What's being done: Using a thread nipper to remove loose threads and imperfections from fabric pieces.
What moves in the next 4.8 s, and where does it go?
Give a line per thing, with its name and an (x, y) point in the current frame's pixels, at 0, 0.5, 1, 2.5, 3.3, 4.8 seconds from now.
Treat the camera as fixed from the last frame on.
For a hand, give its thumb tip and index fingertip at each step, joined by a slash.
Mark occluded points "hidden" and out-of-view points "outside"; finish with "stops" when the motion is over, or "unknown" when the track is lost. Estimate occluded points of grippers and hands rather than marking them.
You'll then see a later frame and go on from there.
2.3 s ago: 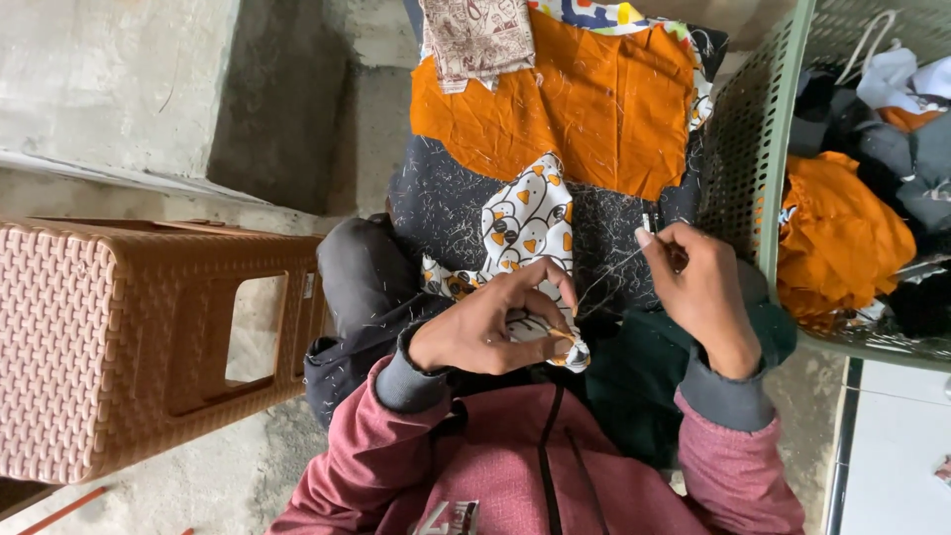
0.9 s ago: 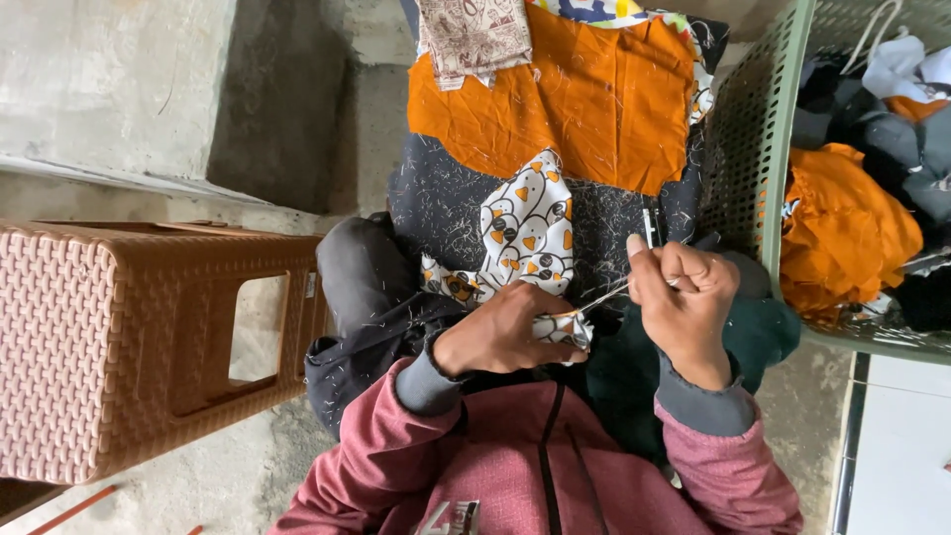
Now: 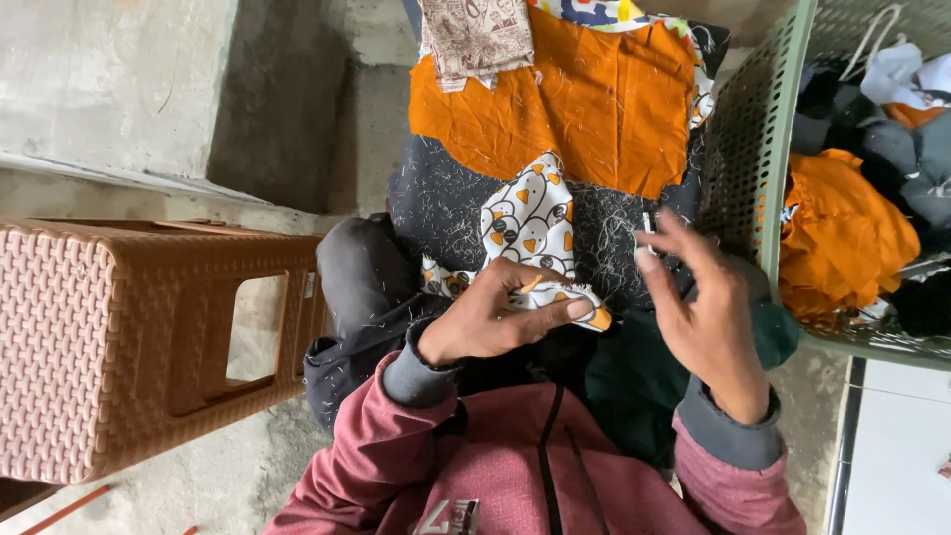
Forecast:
white duck-print fabric piece: (529, 241) (529, 245) (569, 271) (577, 255) (597, 238) (550, 238)
left hand: (586, 310)/(566, 329) (592, 294)/(579, 307) (546, 335)/(536, 325) (467, 234)/(439, 248) (461, 247)/(445, 250) (525, 273)/(515, 284)
right hand: (644, 256)/(662, 213) (607, 303)/(607, 309) (747, 249)/(747, 256) (801, 294)/(797, 301) (514, 269)/(517, 228) (555, 216)/(553, 220)

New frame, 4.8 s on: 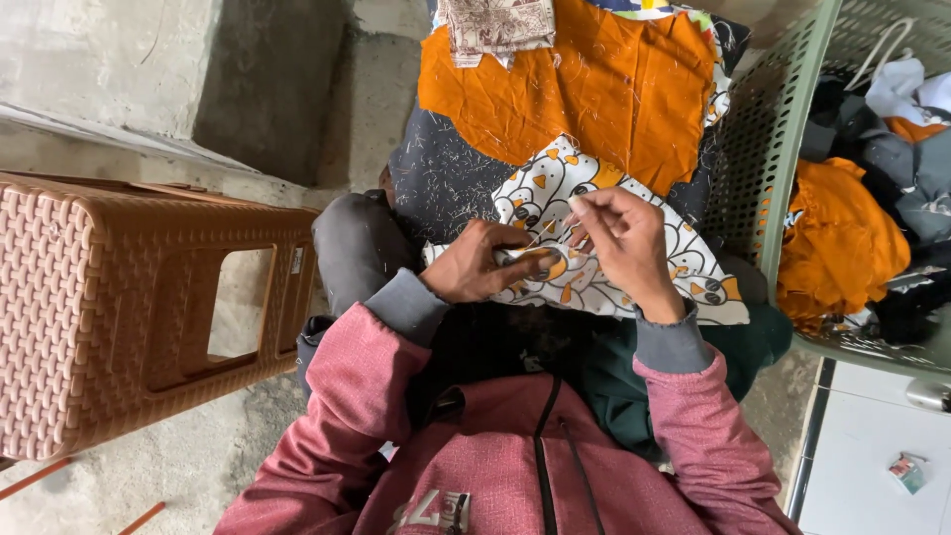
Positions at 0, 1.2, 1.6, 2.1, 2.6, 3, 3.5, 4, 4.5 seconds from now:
white duck-print fabric piece: (572, 230) (574, 241) (570, 226) (571, 234) (578, 241) (557, 225) (577, 226) (574, 241) (566, 249)
left hand: (544, 265)/(530, 275) (553, 305)/(517, 310) (557, 266)/(561, 256) (610, 316)/(574, 274) (587, 330)/(571, 276) (604, 330)/(593, 272) (598, 329)/(577, 278) (592, 338)/(591, 332) (594, 362)/(580, 357)
right hand: (575, 208)/(572, 211) (646, 172)/(639, 181) (641, 199)/(631, 207) (669, 179)/(661, 188) (758, 139)/(743, 157) (648, 204)/(642, 212) (779, 176)/(763, 184) (796, 180)/(772, 188) (809, 140)/(786, 149)

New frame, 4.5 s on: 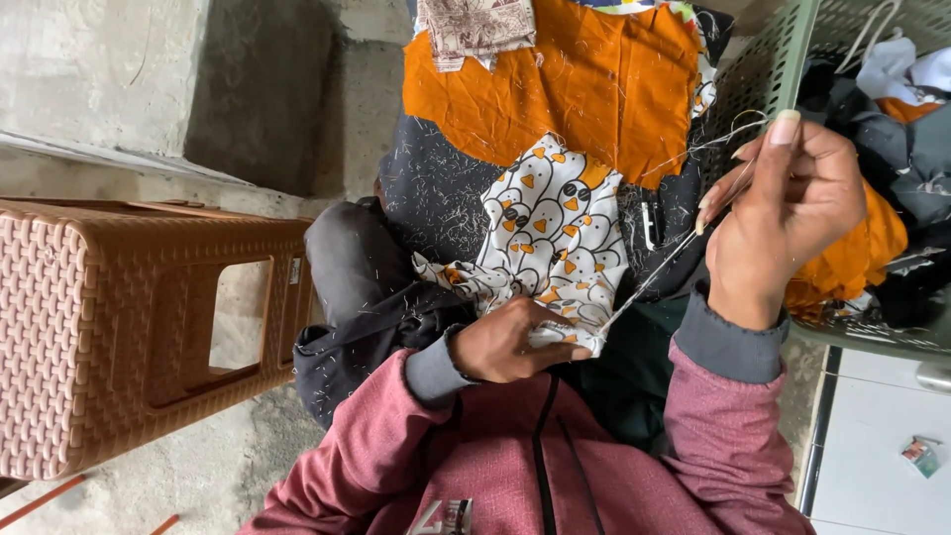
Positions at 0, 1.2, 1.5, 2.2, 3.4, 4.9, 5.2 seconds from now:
white duck-print fabric piece: (554, 245) (536, 241) (537, 241) (537, 244) (538, 240) (543, 247) (544, 248)
left hand: (586, 358)/(573, 353) (570, 323)/(570, 327) (579, 338)/(577, 322) (570, 324)/(561, 313) (583, 319)/(541, 316) (578, 334)/(555, 322) (550, 318)/(517, 312)
right hand: (787, 125)/(766, 135) (566, 305)/(587, 335) (584, 269)/(599, 316) (599, 279)/(609, 324) (613, 295)/(603, 333) (599, 251)/(586, 272) (589, 327)/(658, 325)

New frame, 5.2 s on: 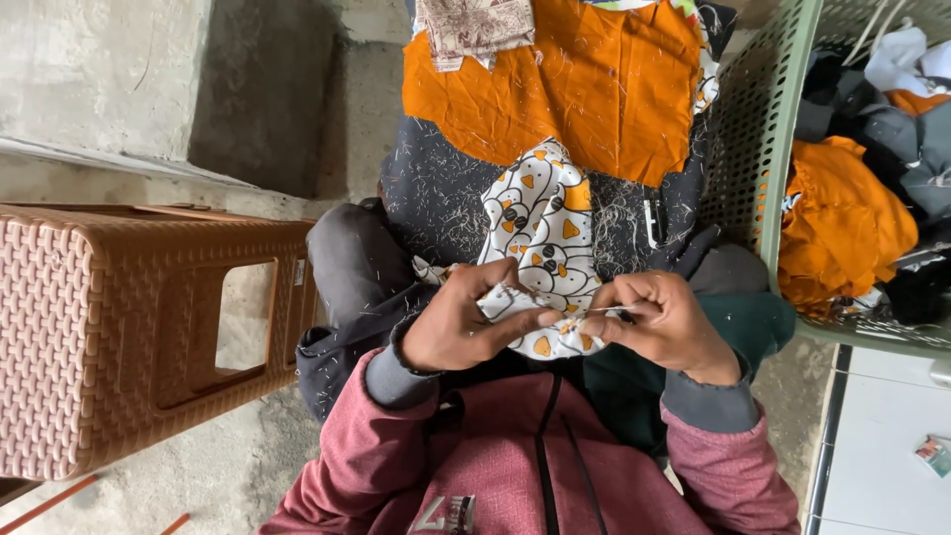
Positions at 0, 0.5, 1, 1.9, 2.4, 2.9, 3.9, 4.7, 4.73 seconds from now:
white duck-print fabric piece: (541, 250) (550, 249) (538, 237) (538, 247) (536, 247) (537, 239) (564, 254) (543, 230) (540, 231)
left hand: (547, 319)/(514, 314) (532, 285)/(501, 280) (519, 268)/(507, 249) (580, 333)/(567, 343) (583, 349)/(526, 345) (561, 310)/(523, 331) (536, 315)/(518, 316) (543, 317)/(548, 305) (548, 319)/(553, 309)
right hand: (588, 328)/(657, 326) (618, 303)/(703, 345) (639, 307)/(689, 375) (672, 264)/(688, 335) (819, 177)/(792, 220) (729, 232)/(871, 159) (677, 279)/(672, 260) (579, 346)/(582, 226) (573, 353)/(566, 239)

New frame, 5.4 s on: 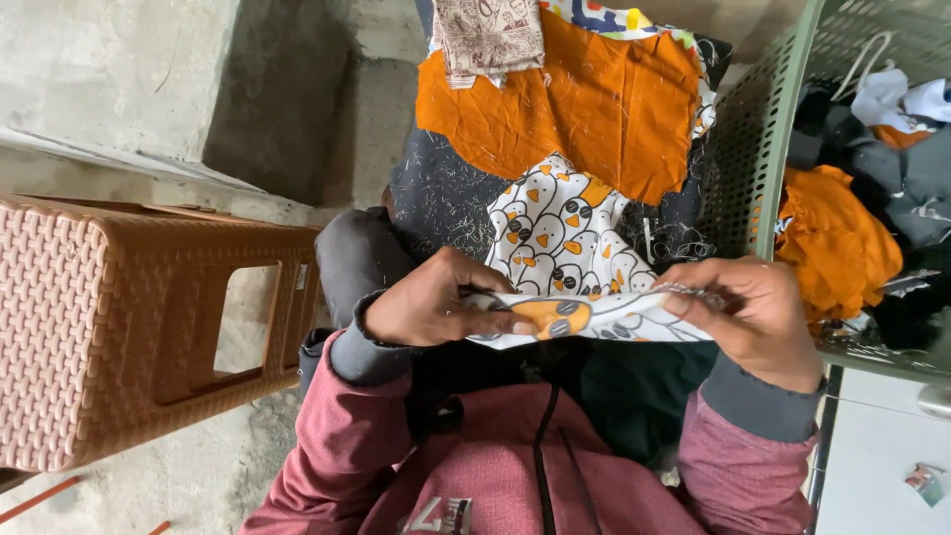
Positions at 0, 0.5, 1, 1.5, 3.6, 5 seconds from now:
white duck-print fabric piece: (568, 260) (581, 265) (572, 264) (572, 266) hidden (512, 190)
left hand: (522, 334)/(499, 328) (477, 296)/(471, 289) (465, 246)/(470, 235) (480, 219)/(409, 255) unknown
right hand: (665, 304)/(660, 284) (757, 268)/(760, 277) (741, 300)/(741, 304) (711, 339)/(710, 349) (588, 234)/(594, 225) (516, 210)/(557, 204)

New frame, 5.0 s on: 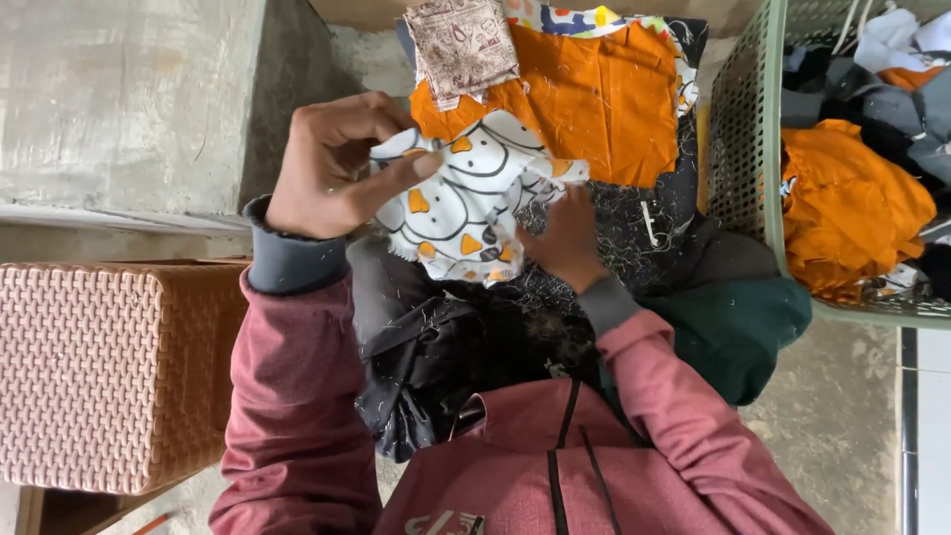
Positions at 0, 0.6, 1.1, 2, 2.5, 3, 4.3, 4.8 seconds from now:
white duck-print fabric piece: (468, 193) (431, 197) (450, 208) (391, 191) (379, 195) (354, 182) (411, 172) (411, 185)
left hand: (438, 157)/(392, 171) (379, 148)/(349, 171) (397, 154)/(367, 181) (259, 90)/(265, 102) (270, 107)/(275, 114) (208, 109)/(211, 94) (197, 53)/(81, 36) (316, 139)/(357, 151)
right hand: (513, 216)/(555, 206) (533, 270)/(535, 277) (529, 249)/(524, 209) (518, 271)/(524, 218) (540, 309)/(540, 283) (532, 295)/(538, 276) (495, 284)/(523, 254) (559, 301)/(563, 277)

